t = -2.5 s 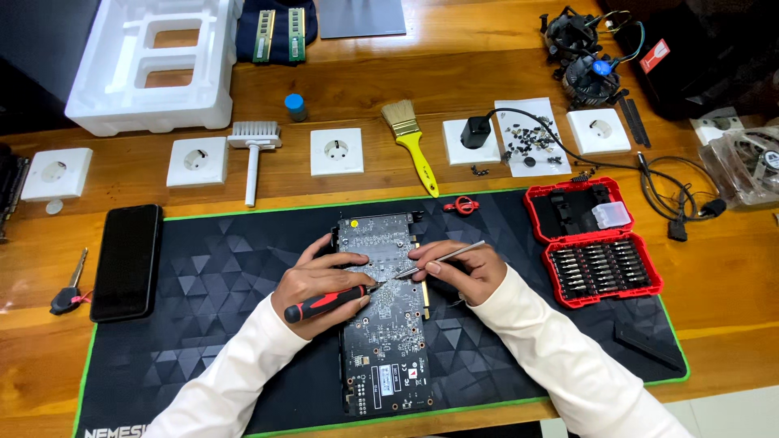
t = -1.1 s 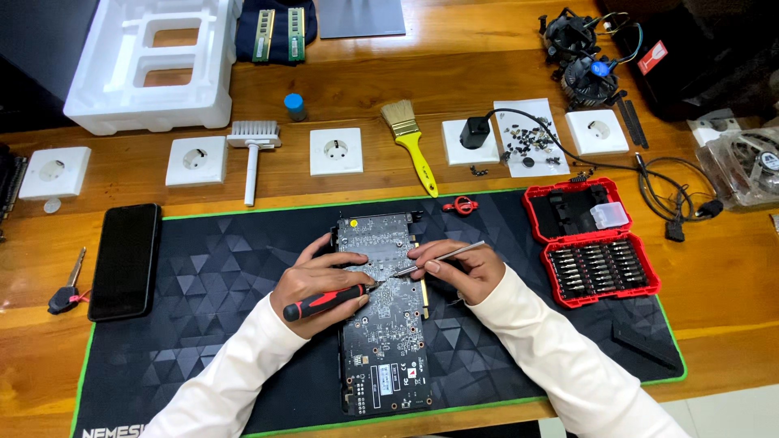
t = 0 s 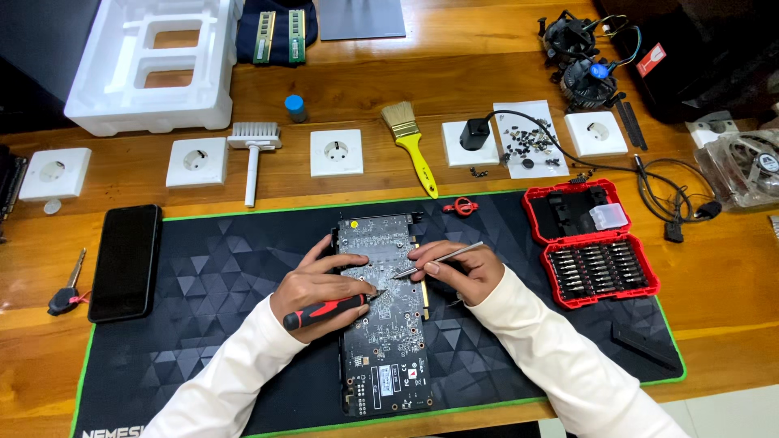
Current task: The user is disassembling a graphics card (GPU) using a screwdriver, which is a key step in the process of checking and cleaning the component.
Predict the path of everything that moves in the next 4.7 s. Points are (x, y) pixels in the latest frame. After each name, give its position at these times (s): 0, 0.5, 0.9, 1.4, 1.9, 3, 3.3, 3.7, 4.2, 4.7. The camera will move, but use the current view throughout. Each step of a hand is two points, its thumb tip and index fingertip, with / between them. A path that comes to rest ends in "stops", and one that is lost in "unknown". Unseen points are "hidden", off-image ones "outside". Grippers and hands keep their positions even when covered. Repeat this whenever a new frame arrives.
red and black screwdriver: (331, 307) (331, 306) (330, 306) (327, 299) (328, 298) (334, 289) stops
left hand: (368, 306)/(376, 297) (368, 305)/(375, 296) (369, 306)/(375, 297) (369, 299)/(374, 288) (367, 296)/(372, 284) (369, 286)/(372, 273) stops

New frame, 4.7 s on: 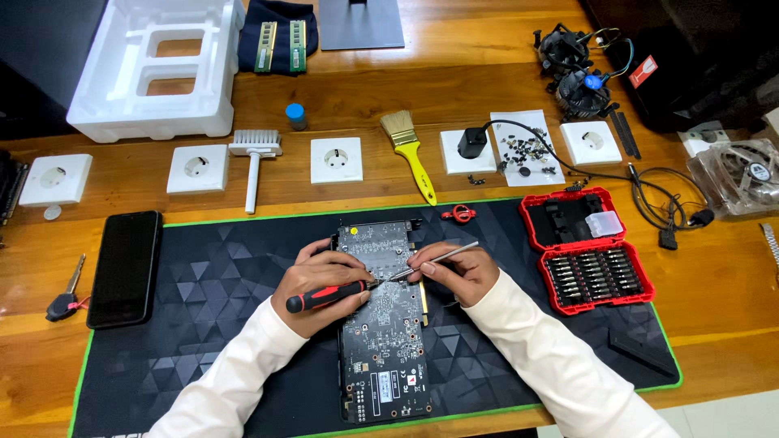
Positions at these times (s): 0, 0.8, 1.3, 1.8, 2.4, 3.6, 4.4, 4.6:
left hand: (367, 293)/(371, 279) (368, 303)/(371, 291) (368, 304)/(372, 291) (369, 304)/(373, 291) (368, 307)/(370, 295) stops
right hand: (421, 267)/(413, 269) (421, 276)/(416, 278) (422, 276)/(415, 280) (422, 276)/(416, 280) (424, 278)/(417, 281) stops

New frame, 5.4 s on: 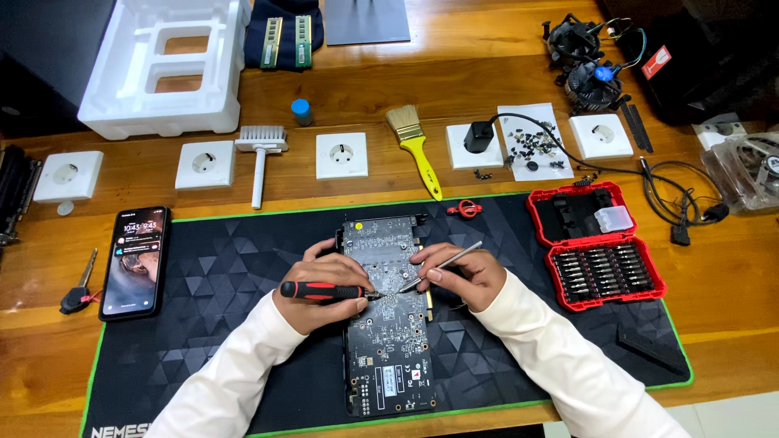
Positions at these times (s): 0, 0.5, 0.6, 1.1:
left hand: (367, 302)/(371, 289) (360, 282)/(361, 269) stops
right hand: (427, 274)/(420, 278) (429, 268)/(421, 271) (429, 266)/(420, 267) (432, 262)/(418, 261)

